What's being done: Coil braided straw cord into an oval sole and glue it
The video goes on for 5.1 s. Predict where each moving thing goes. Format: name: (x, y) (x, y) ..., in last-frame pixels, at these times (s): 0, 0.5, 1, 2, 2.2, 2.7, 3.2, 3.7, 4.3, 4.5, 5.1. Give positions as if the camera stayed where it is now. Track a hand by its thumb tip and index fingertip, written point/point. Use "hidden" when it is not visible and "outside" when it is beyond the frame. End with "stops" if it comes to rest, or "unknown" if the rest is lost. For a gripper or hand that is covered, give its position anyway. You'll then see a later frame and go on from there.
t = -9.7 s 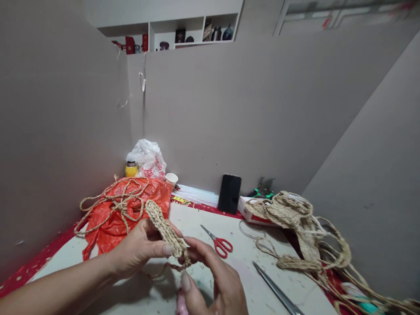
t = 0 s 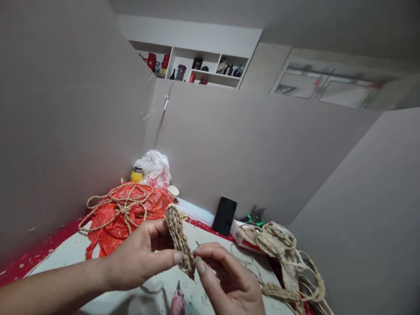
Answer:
braided straw oval sole with trailing cord: (180, 240) (181, 243) (184, 247) (177, 228) (176, 228) (174, 230) (174, 239) (190, 238) (173, 262) (174, 262) (178, 260)
left hand: (189, 258)/(194, 246) (191, 261)/(198, 249) (195, 271)/(199, 254) (185, 243)/(184, 238) (184, 241)/(183, 235) (185, 238)/(182, 231) (190, 251)/(191, 245) (175, 222)/(182, 218) (180, 273)/(183, 267) (180, 272)/(182, 264) (190, 266)/(182, 261)
right hand: (197, 260)/(196, 260) (198, 267)/(193, 263) (204, 270)/(195, 261) (197, 260)/(195, 253) (191, 260)/(191, 257) (189, 264)/(191, 255) (197, 261)/(201, 255) (218, 257)/(220, 247) (190, 275)/(184, 267) (191, 274)/(185, 266) (191, 272)/(190, 265)

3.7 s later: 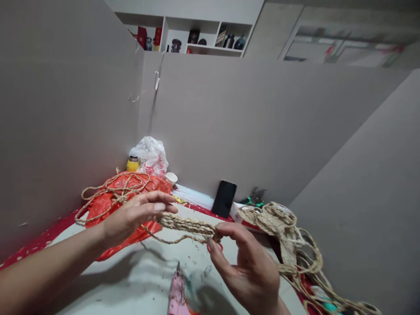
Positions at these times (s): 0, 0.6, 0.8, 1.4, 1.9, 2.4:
braided straw oval sole with trailing cord: (184, 225) (167, 249) (169, 248) (173, 247) (168, 248) (167, 247)
left hand: (167, 210)/(176, 205) (175, 259)/(178, 253) (175, 258)/(177, 250) (185, 252)/(177, 247) (185, 245)/(177, 241) (184, 245)/(176, 242)
right hand: (214, 241)/(216, 232) (186, 260)/(178, 253) (186, 259)/(179, 252) (186, 257)/(185, 251) (185, 250)/(182, 248) (189, 247)/(184, 246)

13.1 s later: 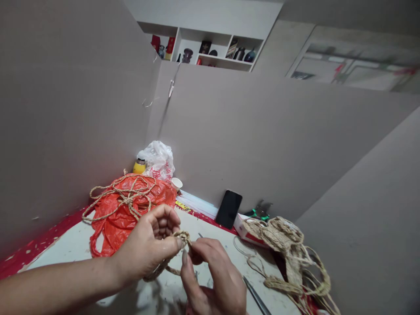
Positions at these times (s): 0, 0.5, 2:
right hand: (192, 258)/(188, 249) (184, 252)/(183, 245) (188, 252)/(187, 252)

